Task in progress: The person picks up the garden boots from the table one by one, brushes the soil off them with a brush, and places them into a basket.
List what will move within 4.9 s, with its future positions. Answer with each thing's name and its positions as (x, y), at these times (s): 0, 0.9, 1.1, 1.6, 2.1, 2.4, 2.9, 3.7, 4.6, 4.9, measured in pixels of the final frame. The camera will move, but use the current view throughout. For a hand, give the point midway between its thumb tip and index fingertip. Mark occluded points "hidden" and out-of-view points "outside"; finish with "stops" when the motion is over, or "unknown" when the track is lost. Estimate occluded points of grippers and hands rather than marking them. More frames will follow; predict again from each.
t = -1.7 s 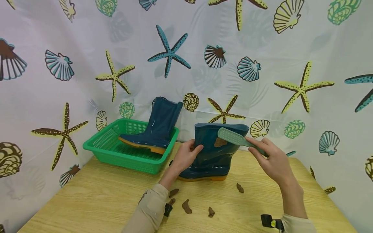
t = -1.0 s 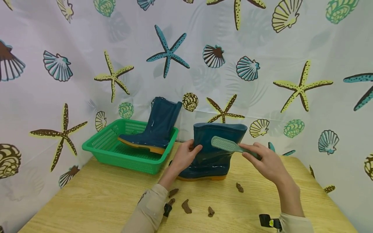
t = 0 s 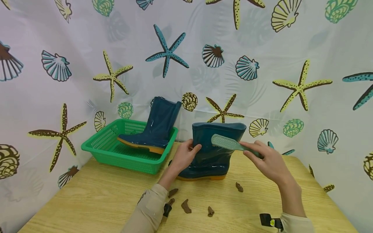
green scrubbing brush: (235, 145) (233, 149) (240, 140) (234, 148) (239, 141) (234, 147) (235, 147) (233, 150) (234, 150) (233, 154)
right hand: (240, 146) (238, 149) (243, 144) (238, 149) (242, 145) (238, 149) (239, 148) (238, 150) (237, 151) (237, 154)

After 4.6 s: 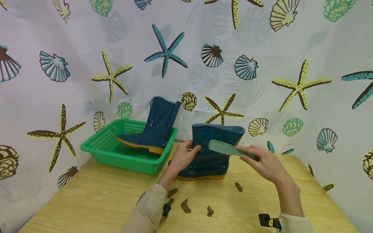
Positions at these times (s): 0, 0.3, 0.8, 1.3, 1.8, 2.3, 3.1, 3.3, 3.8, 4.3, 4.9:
green scrubbing brush: (233, 150) (232, 153) (242, 141) (233, 151) (242, 141) (231, 148) (233, 146) (232, 150) (242, 151) (246, 143) (249, 138)
brown clump of soil: (217, 143) (217, 143) (217, 143) (217, 143) (217, 143) hidden hidden hidden (223, 186) (217, 211) (217, 211)
right hand: (236, 151) (236, 154) (245, 145) (237, 151) (244, 145) (235, 150) (238, 148) (237, 151) (245, 152) (249, 145) (253, 141)

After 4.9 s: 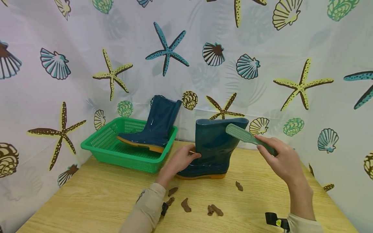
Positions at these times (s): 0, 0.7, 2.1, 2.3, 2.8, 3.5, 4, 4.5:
dark blue rubber boot: (211, 152) (214, 154) (190, 116) (172, 113) (150, 117) (148, 132) stops
green scrubbing brush: (250, 138) (249, 139) (244, 136) (242, 136) (240, 139) (240, 142) (240, 141) (241, 145)
left hand: (202, 151) (203, 149) (177, 111) (162, 112) (141, 116) (140, 127) (138, 123) (156, 122)
right hand: (255, 140) (254, 141) (249, 140) (248, 141) (244, 143) (245, 144) (244, 145) (248, 148)

